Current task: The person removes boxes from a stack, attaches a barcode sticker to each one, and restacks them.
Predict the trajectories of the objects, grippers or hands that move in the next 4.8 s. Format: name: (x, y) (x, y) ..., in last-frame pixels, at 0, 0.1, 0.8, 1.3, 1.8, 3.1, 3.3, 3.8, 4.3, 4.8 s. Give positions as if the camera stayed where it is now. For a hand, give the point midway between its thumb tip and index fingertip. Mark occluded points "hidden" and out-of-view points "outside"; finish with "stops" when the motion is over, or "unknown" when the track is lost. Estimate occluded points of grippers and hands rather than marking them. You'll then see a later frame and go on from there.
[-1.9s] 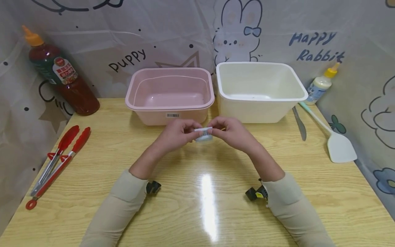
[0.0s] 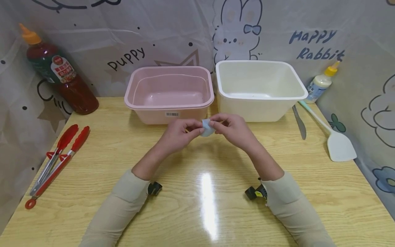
white barcode sticker: (208, 123) (209, 122) (212, 118) (213, 117) (216, 116) (210, 126) (209, 124) (214, 127) (229, 118) (243, 113)
light blue backing paper: (207, 130) (207, 129) (208, 129) (207, 128) (206, 129) (208, 158) stops
left hand: (204, 129) (205, 130) (202, 133) (201, 133) (200, 135) (212, 124) (214, 120) (216, 120) (222, 120) (234, 118)
right hand: (208, 123) (209, 122) (214, 118) (216, 116) (219, 115) (214, 125) (211, 128) (220, 122) (235, 117) (248, 113)

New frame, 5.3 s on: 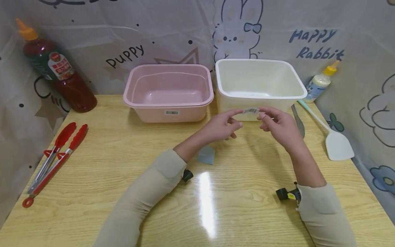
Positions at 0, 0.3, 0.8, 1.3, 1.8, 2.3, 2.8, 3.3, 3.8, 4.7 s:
white barcode sticker: (251, 110) (257, 109) (259, 107) (262, 105) stops
left hand: (242, 116) (248, 114) (251, 113) (254, 113) (253, 113) (253, 113) (252, 113) (253, 114) (255, 112) (256, 111)
right hand: (257, 111) (262, 109) (265, 108) (268, 106) (268, 107) (269, 106) (269, 106) (268, 107) (268, 107) (263, 110)

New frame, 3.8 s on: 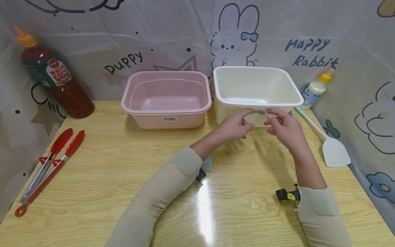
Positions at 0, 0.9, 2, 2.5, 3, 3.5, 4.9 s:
right hand: (265, 113) (260, 116) stops

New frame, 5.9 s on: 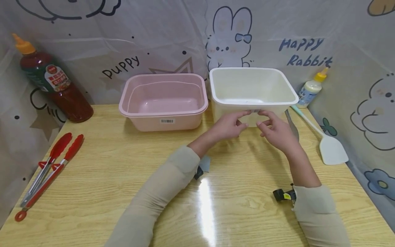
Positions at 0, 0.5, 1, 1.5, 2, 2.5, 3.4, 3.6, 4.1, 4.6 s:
left hand: (248, 118) (249, 117) (251, 117) (201, 97) (137, 91) (128, 92) (135, 97) stops
right hand: (256, 117) (258, 115) (251, 116) (265, 107) (279, 90) (279, 86) (279, 82) (279, 83) (282, 87) (283, 85)

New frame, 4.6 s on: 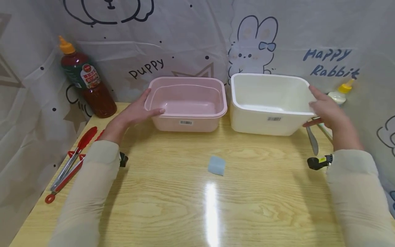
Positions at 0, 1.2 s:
white plastic tub: (273, 104) (263, 66)
right hand: (305, 93) (301, 57)

